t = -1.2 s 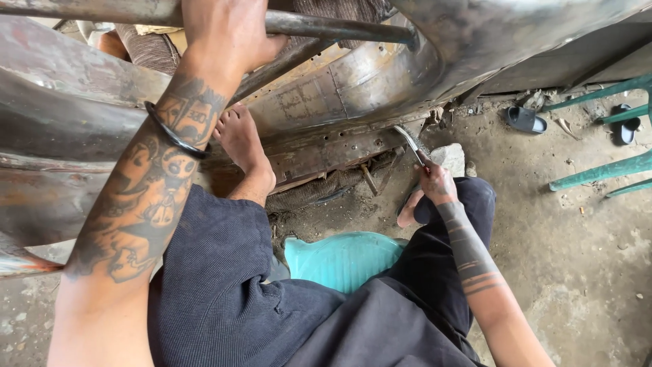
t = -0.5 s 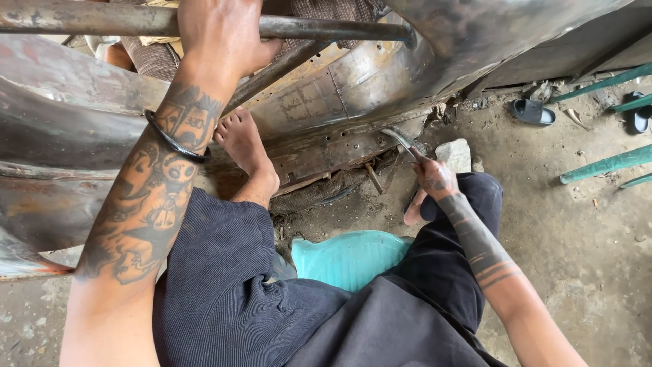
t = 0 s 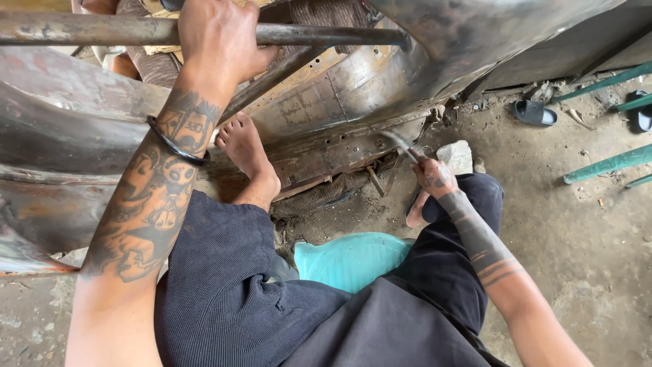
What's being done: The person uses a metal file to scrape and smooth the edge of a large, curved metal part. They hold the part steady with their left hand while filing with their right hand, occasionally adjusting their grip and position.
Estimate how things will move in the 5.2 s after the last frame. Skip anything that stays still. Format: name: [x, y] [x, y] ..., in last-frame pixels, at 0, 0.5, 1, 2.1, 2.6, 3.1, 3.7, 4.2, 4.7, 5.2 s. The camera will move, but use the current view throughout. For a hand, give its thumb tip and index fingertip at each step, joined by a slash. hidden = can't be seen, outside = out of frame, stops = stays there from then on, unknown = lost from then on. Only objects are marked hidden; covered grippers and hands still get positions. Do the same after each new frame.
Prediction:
curved wire brush with red handle: [407, 149] [435, 157] [429, 151] [426, 154] [418, 153] [393, 166] [418, 156] [370, 213] [382, 196] [409, 167]
left hand: [281, 47]/[246, 21] [280, 49]/[240, 28] [280, 51]/[236, 36] [280, 51]/[234, 42] [280, 50]/[235, 40] [281, 49]/[236, 41] [281, 55]/[244, 34] stops
right hand: [415, 164]/[412, 147] [434, 167]/[434, 157] [434, 158]/[430, 153] [419, 162]/[420, 157] [411, 168]/[407, 160] [401, 179]/[393, 175] [417, 169]/[410, 170] [387, 210]/[386, 214] [394, 197]/[389, 203] [412, 178]/[407, 178]

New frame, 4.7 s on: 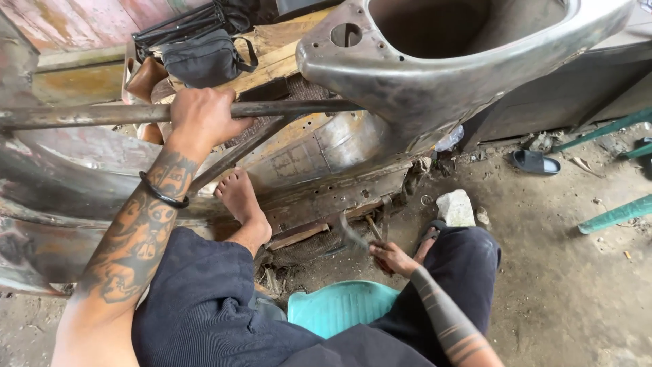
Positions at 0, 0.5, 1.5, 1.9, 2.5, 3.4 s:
curved wire brush with red handle: [364, 245] [389, 217] [380, 226] [389, 222] [391, 216] [374, 229]
left hand: [256, 126]/[227, 111] [255, 127]/[226, 112] [255, 125]/[218, 113] [256, 126]/[221, 115] [248, 127]/[225, 109] [268, 126]/[237, 121]
right hand: [374, 246]/[371, 251] [393, 227]/[389, 227] [391, 232]/[390, 236] [395, 231]/[392, 236] [401, 230]/[399, 223] [388, 238]/[384, 234]

